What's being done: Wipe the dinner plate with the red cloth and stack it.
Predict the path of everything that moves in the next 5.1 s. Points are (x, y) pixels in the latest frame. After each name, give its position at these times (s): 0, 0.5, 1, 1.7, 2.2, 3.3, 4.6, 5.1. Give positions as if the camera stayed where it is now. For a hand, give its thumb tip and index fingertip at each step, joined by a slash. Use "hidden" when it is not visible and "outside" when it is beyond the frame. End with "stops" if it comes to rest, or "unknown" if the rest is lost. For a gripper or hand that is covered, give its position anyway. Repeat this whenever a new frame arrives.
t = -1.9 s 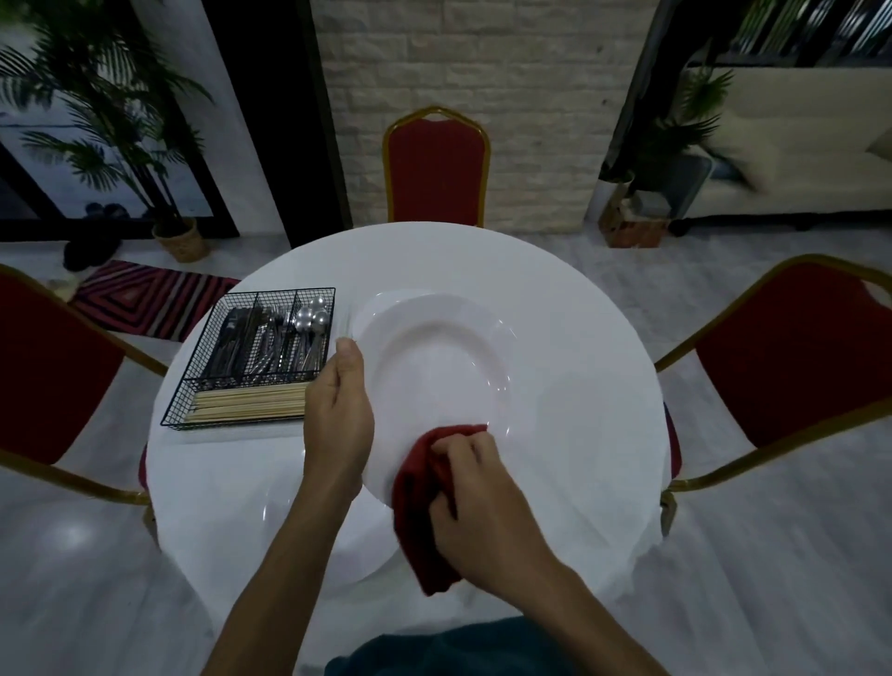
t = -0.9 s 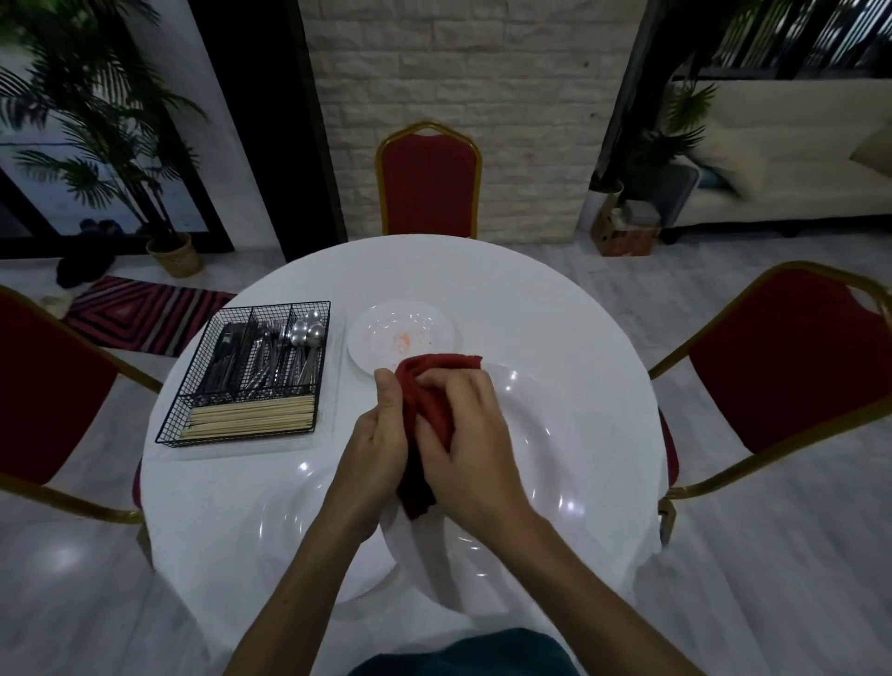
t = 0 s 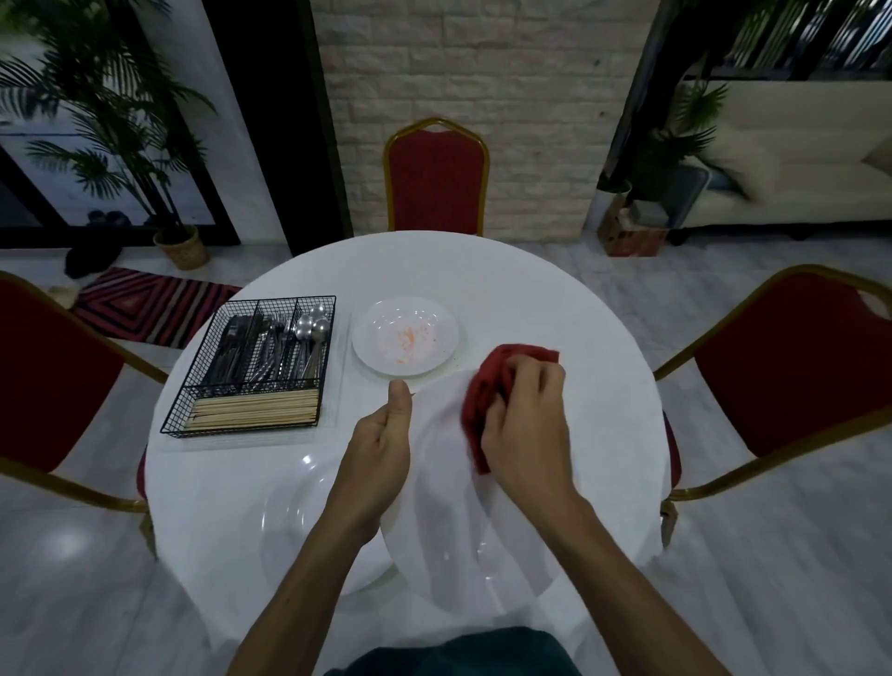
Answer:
white dinner plate: (478, 491) (428, 416) (476, 480) (458, 452) (485, 432) (445, 401) (478, 417) (437, 375)
red cloth: (495, 394) (439, 505) (444, 412) (494, 474) (492, 390) (482, 417) (436, 406) (471, 457)
left hand: (399, 376)/(443, 394) (344, 339)/(381, 348) (415, 367)/(450, 391) (387, 366)/(421, 386) (422, 344)/(426, 396) (363, 319)/(395, 352) (396, 330)/(415, 383) (333, 306)/(358, 305)
right hand: (501, 393)/(503, 374) (453, 504)/(424, 477) (461, 437)/(443, 407) (504, 456)/(504, 443) (504, 385)/(505, 358) (506, 419)/(487, 395) (442, 365)/(444, 362) (464, 438)/(476, 423)

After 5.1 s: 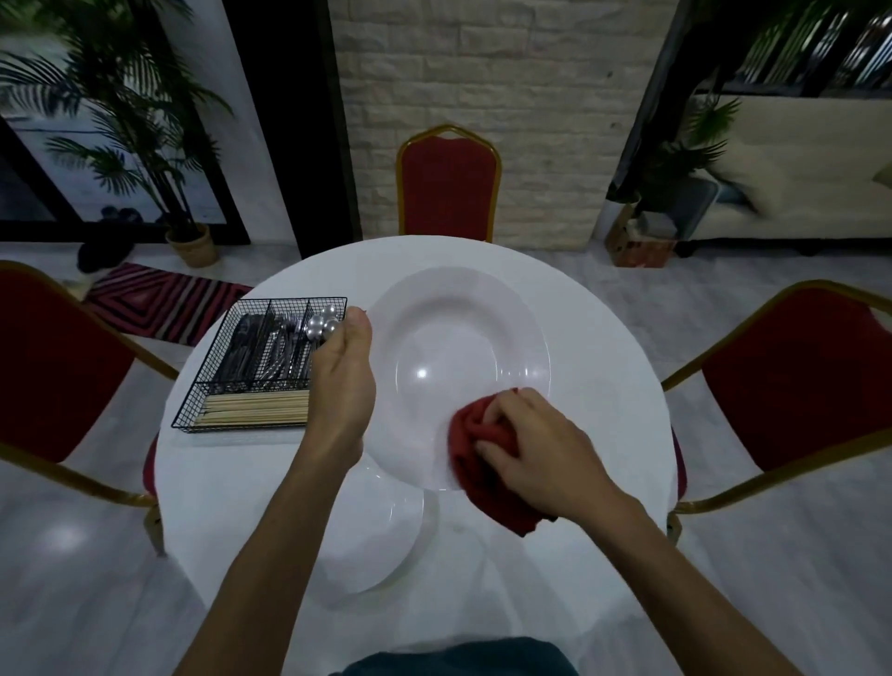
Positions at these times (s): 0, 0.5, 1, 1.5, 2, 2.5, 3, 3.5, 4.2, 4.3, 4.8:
white dinner plate: (453, 378) (471, 400) (457, 410) (445, 433) (481, 456) (447, 477) (438, 450) (462, 387) (477, 447) (467, 431) (471, 379)
red cloth: (484, 460) (430, 520) (478, 495) (470, 464) (528, 340) (500, 416) (500, 416) (528, 414) (498, 393) (505, 387) (518, 418)
left hand: (353, 307)/(376, 307) (389, 328)/(418, 362) (376, 332)/(413, 353) (346, 362)/(370, 360) (373, 372)/(382, 371) (432, 348)/(435, 391) (404, 324)/(417, 362) (372, 320)/(397, 331) (441, 325)/(425, 379) (421, 311)/(397, 372) (367, 320)/(391, 326)
right hand: (478, 441)/(490, 427) (423, 472)/(429, 467) (475, 458)/(470, 437) (479, 427)/(484, 414) (545, 312)/(540, 293) (470, 392)/(501, 382) (483, 357)/(502, 375) (543, 351)/(534, 364) (459, 344)/(498, 342) (483, 326)/(511, 339) (561, 363)/(551, 375)

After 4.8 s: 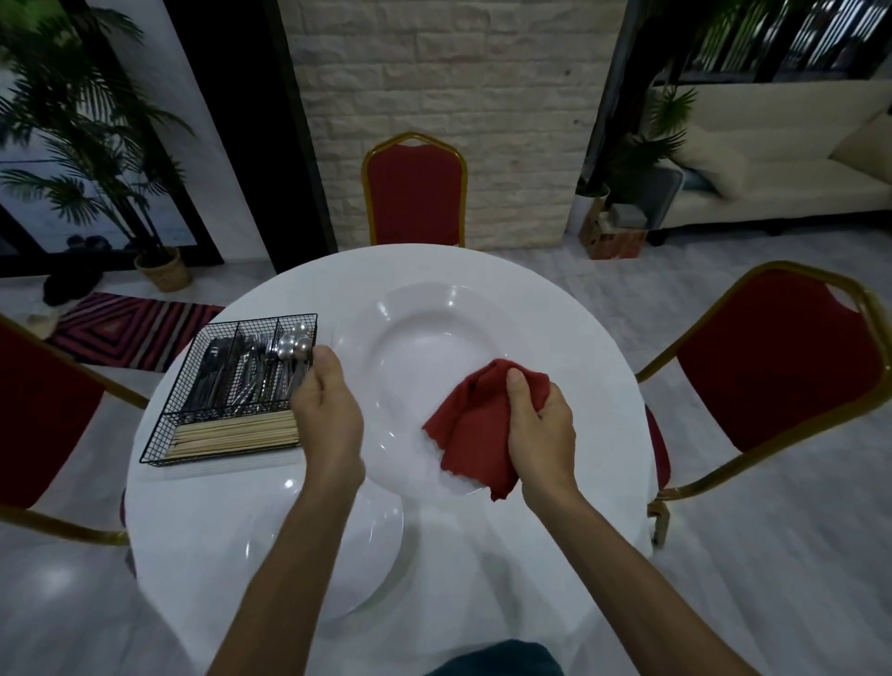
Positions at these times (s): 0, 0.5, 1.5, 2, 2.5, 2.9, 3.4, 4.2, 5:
white dinner plate: (432, 390) (468, 485) (485, 457) (451, 389) (439, 423) (444, 445) (425, 347) (485, 415) (448, 379)
red cloth: (482, 425) (525, 442) (574, 427) (531, 377) (520, 397) (495, 391) (476, 444) (452, 386) (443, 416)
left hand: (319, 341)/(349, 344) (469, 365)/(481, 390) (462, 346)/(485, 358) (379, 282)/(412, 300) (387, 323)/(406, 325) (409, 332)/(435, 352) (310, 315)/(333, 314) (378, 334)/(422, 353) (321, 335)/(357, 345)
right hand: (520, 368)/(512, 380) (482, 384)/(495, 387) (538, 368)/(540, 377) (533, 304)/(528, 312) (498, 326)/(498, 338) (466, 335)/(481, 343) (496, 379)/(496, 404) (435, 348)/(470, 349) (423, 417)/(470, 382)

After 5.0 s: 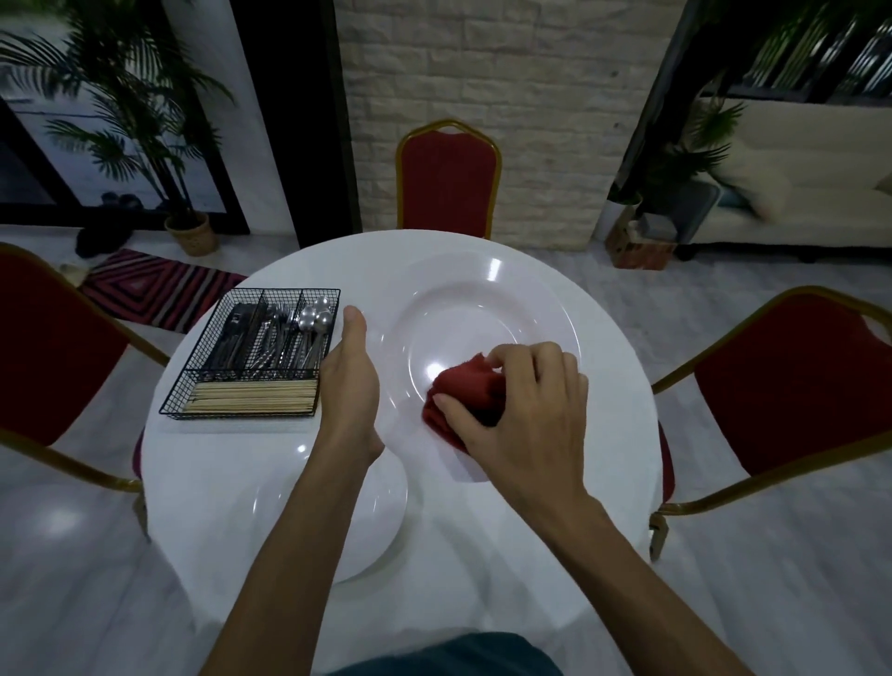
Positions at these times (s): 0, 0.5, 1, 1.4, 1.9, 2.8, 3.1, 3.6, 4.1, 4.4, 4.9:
white dinner plate: (471, 362) (488, 381) (447, 377) (496, 426) (488, 442) (453, 437) (435, 440) (457, 464) (391, 388) (450, 461) (430, 444)
red cloth: (464, 397) (441, 373) (492, 410) (467, 382) (449, 438) (481, 386) (430, 426) (455, 395) (441, 425) (415, 409) (400, 433)
left hand: (353, 304)/(385, 320) (384, 301)/(418, 329) (347, 293)/(378, 315) (410, 337)/(433, 389) (422, 354)/(431, 413) (414, 376)/(409, 394) (397, 356)/(424, 389) (421, 353)/(453, 389) (327, 352)/(343, 357) (387, 366)/(417, 400) (366, 366)/(399, 389)
right hand: (445, 396)/(494, 367) (440, 386)/(448, 359) (522, 440)/(504, 406) (490, 394)/(484, 364) (459, 406)/(461, 396) (498, 421)/(492, 403) (432, 462)/(444, 413) (474, 377)/(466, 345) (434, 425)/(461, 363) (429, 384)/(416, 355) (415, 416)/(416, 361)

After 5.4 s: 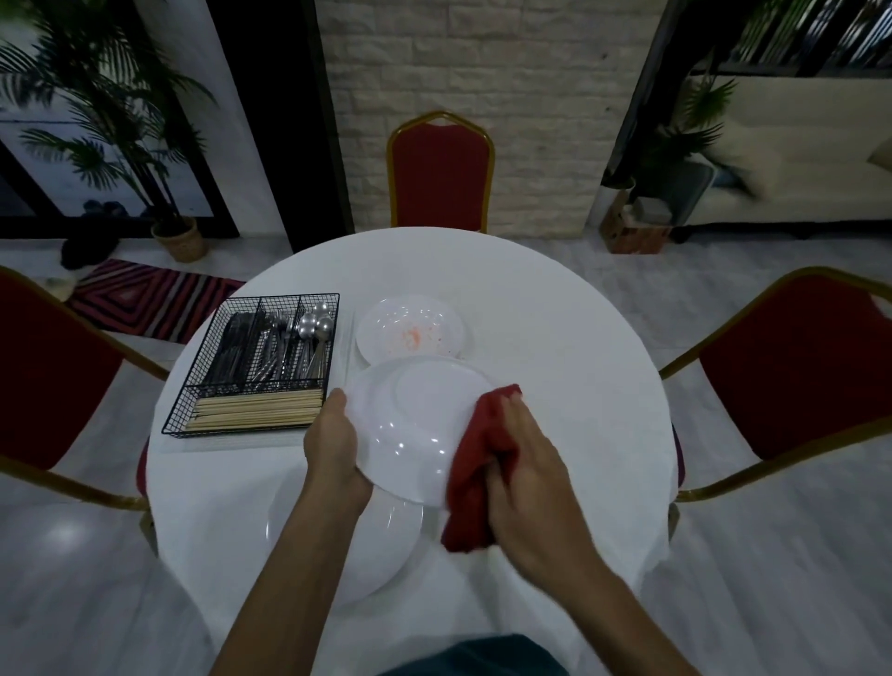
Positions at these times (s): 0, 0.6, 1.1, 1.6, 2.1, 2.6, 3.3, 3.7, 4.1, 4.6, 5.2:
white dinner plate: (426, 431) (471, 465) (477, 463) (496, 479) (465, 406) (512, 491) (486, 439) (447, 430) (498, 431) (456, 430) (365, 511)
red cloth: (477, 467) (543, 429) (434, 434) (512, 396) (553, 451) (490, 422) (543, 425) (428, 494) (449, 465) (439, 477) (438, 484)
left hand: (353, 387)/(366, 391) (392, 377)/(422, 392) (407, 377)/(435, 389) (442, 378)/(483, 404) (383, 373)/(397, 368) (457, 376)/(497, 388) (406, 417)/(401, 416) (405, 383)/(421, 400) (416, 373)/(458, 405) (368, 362)/(399, 378) (263, 484)/(293, 485)
right hand: (495, 459)/(487, 402) (537, 419)/(521, 427) (406, 457)/(425, 387) (507, 341)/(513, 355) (573, 428)/(572, 395) (496, 384)/(473, 371) (531, 384)/(540, 376) (409, 496)/(410, 437) (449, 449)/(435, 410) (439, 472)/(424, 450) (435, 465)/(441, 442)

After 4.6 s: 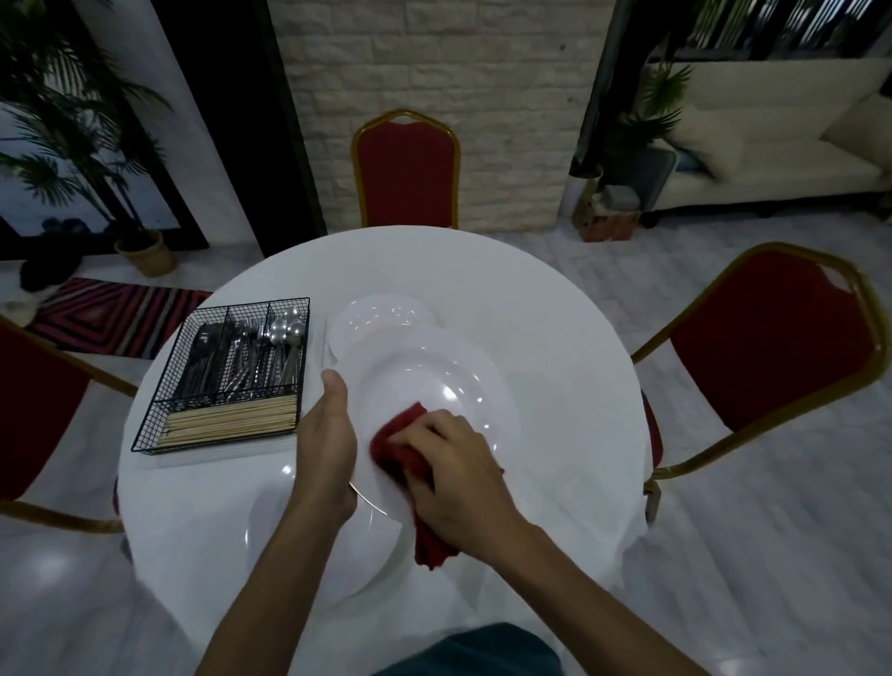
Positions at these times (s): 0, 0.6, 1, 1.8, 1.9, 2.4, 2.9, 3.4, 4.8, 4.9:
white dinner plate: (425, 424) (341, 512) (331, 541) (325, 526) stops
red cloth: (408, 471) (412, 478) (412, 516) (420, 481) (424, 470) (449, 454) (485, 403) (504, 417) (395, 485) (416, 484)
white plate with orange stains: (379, 321) (379, 321) (379, 321) (379, 321) (379, 321) (379, 321) (379, 321) (389, 324) (429, 443) (419, 434)
left hand: (329, 362)/(364, 376) (232, 493)/(264, 491) (237, 537)/(258, 547) (245, 529)/(244, 525) (264, 516)/(263, 512) (366, 433)/(369, 430) (382, 383)/(387, 391) (365, 362)/(362, 364) (322, 406)/(344, 418) (318, 396)/(338, 413)
right hand: (408, 466)/(393, 446) (409, 461)/(413, 437) (405, 503)/(411, 483) (417, 457)/(424, 449) (425, 446)/(430, 439) (450, 429)/(450, 428) (489, 382)/(477, 391) (510, 397)/(496, 408) (407, 513)/(392, 484) (444, 517)/(413, 493)

